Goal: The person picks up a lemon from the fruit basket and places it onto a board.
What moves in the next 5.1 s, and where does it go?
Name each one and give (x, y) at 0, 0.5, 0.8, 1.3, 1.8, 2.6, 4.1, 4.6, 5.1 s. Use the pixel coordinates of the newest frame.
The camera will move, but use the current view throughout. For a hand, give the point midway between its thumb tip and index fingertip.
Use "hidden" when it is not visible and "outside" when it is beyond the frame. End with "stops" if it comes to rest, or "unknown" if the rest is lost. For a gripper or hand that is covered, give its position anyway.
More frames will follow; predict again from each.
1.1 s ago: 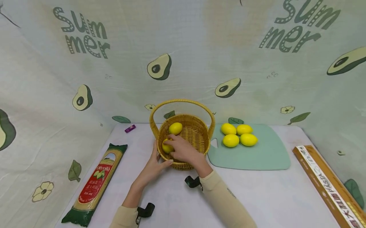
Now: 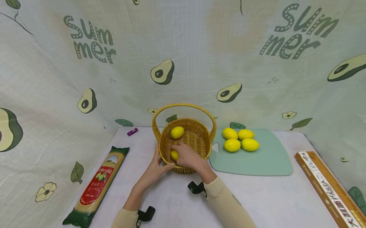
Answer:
yellow lemon: (176, 155) (183, 151) (192, 149) (212, 152) (229, 157) (233, 158) stops
right hand: (174, 157) (183, 151) (191, 150) (213, 155) (231, 159) (237, 158) (190, 148) (180, 139) (178, 136)

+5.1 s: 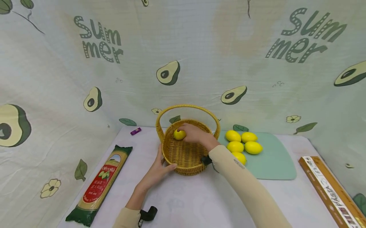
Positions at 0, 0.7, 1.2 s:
yellow lemon: (180, 134) (177, 139) (183, 145)
right hand: (181, 136) (175, 139) (178, 145)

